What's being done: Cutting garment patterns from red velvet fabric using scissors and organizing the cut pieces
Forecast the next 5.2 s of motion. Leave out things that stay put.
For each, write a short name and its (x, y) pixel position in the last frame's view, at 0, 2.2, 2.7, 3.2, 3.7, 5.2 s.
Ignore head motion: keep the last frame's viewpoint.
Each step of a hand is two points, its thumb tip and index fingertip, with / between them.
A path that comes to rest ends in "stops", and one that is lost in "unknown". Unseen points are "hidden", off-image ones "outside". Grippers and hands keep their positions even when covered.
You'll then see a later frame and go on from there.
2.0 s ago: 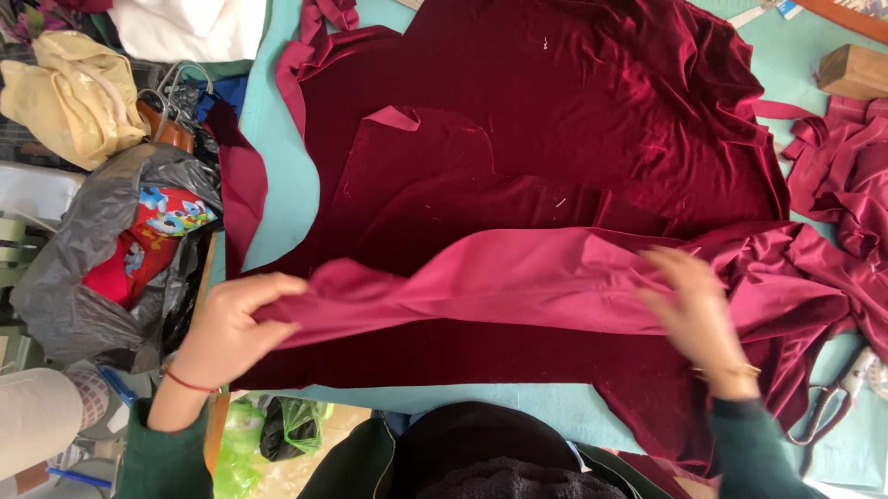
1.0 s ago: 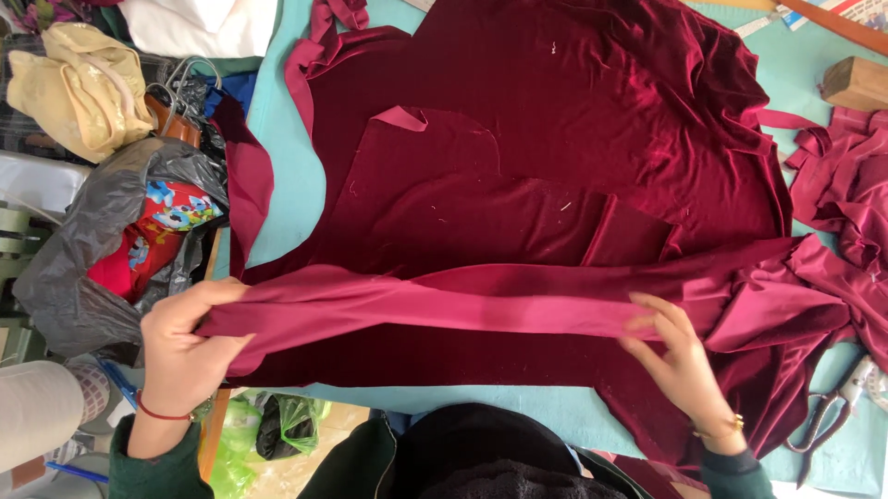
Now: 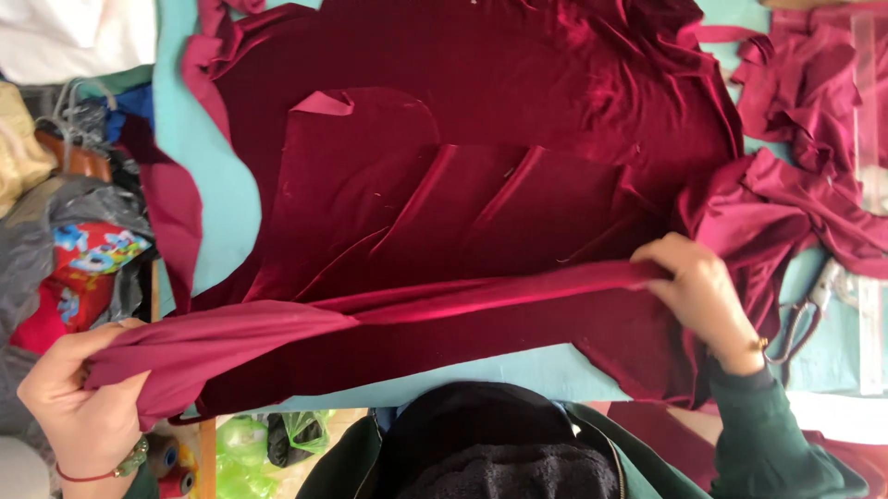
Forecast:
red velvet garment piece with pink reverse side: (444, 263) (494, 178) (489, 204) (491, 219) (489, 219) (501, 181)
left hand: (145, 358)/(127, 331) (214, 345)/(226, 341) (276, 379)/(288, 374) (276, 437)/(268, 446) (246, 322)/(238, 326) (252, 89)/(246, 84)
right hand: (644, 285)/(633, 262) (847, 231)/(832, 205) (789, 266)/(778, 239) (837, 276)/(827, 254) (842, 192)/(819, 197) (778, 99)/(774, 92)

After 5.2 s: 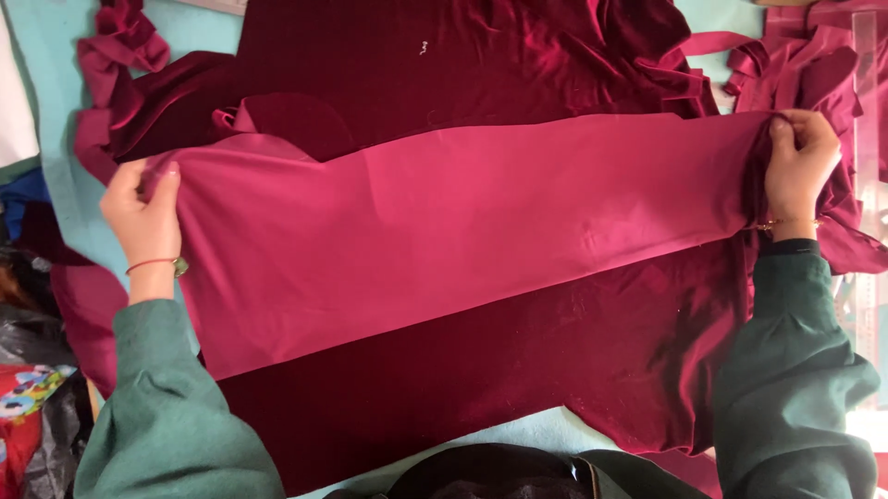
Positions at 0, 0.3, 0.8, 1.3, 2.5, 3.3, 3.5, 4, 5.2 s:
red velvet garment piece with pink reverse side: (479, 215) (481, 213) (479, 212) (478, 210) (473, 203) (445, 206) (447, 205) (455, 208) hidden
left hand: (171, 167)/(163, 161) (156, 153)/(152, 155) (162, 160)/(161, 158) (169, 173)/(127, 136) (206, 411)/(240, 382) (227, 349)/(225, 365) (224, 349)/(232, 350) (225, 347)/(221, 377) unknown
right hand: (781, 122)/(777, 114) (789, 112)/(786, 103) (777, 111)/(773, 105) (679, 104)/(692, 108) (727, 259)/(718, 250) (704, 215)/(707, 224) (701, 210)/(702, 224) (709, 208)/(711, 223) unknown

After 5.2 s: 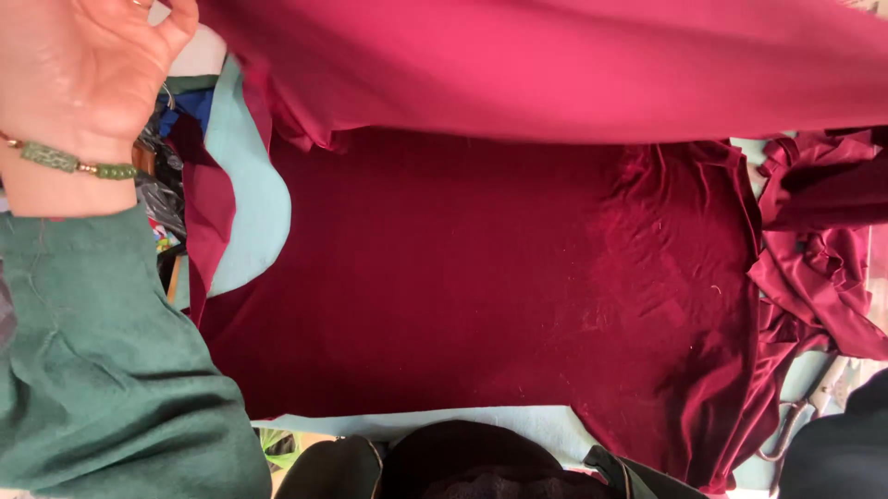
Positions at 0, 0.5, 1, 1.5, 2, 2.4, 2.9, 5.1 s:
red velvet garment piece with pink reverse side: hidden hidden (516, 227) (518, 238) (519, 250) (520, 249) (528, 257) (528, 257)

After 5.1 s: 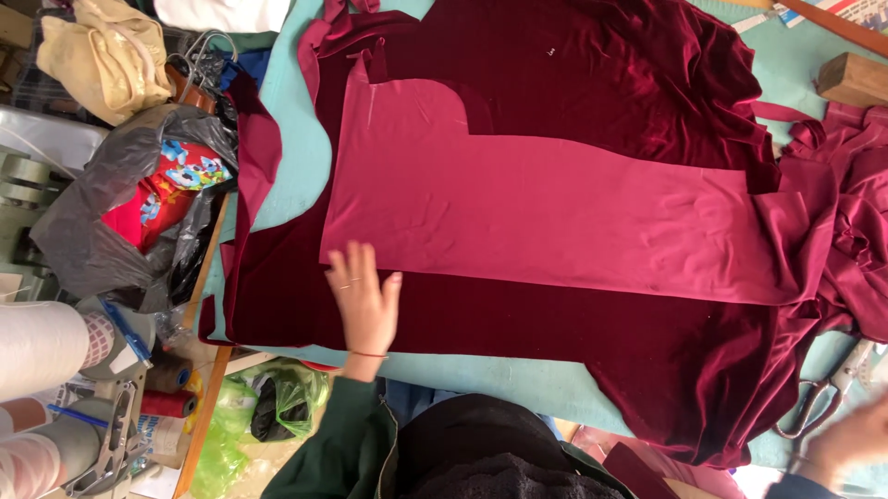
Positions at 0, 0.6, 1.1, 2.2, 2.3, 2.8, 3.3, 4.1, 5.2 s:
long clear plastic ruler: hidden (338, 230) (313, 227) (239, 226) (272, 219) (348, 249) (343, 259) (348, 251) (352, 247)
left hand: (396, 276)/(369, 248) (384, 252)/(385, 237) (363, 262)/(382, 262) (259, 254)/(292, 275) (282, 263)/(295, 285) (343, 324)/(337, 302) (346, 325)/(336, 304) stops
right hand: outside/(876, 415) (507, 329)/(507, 323) (493, 339)/(491, 333) (482, 343)/(477, 337) (480, 344)/(476, 336) (473, 346)/(468, 339) stops

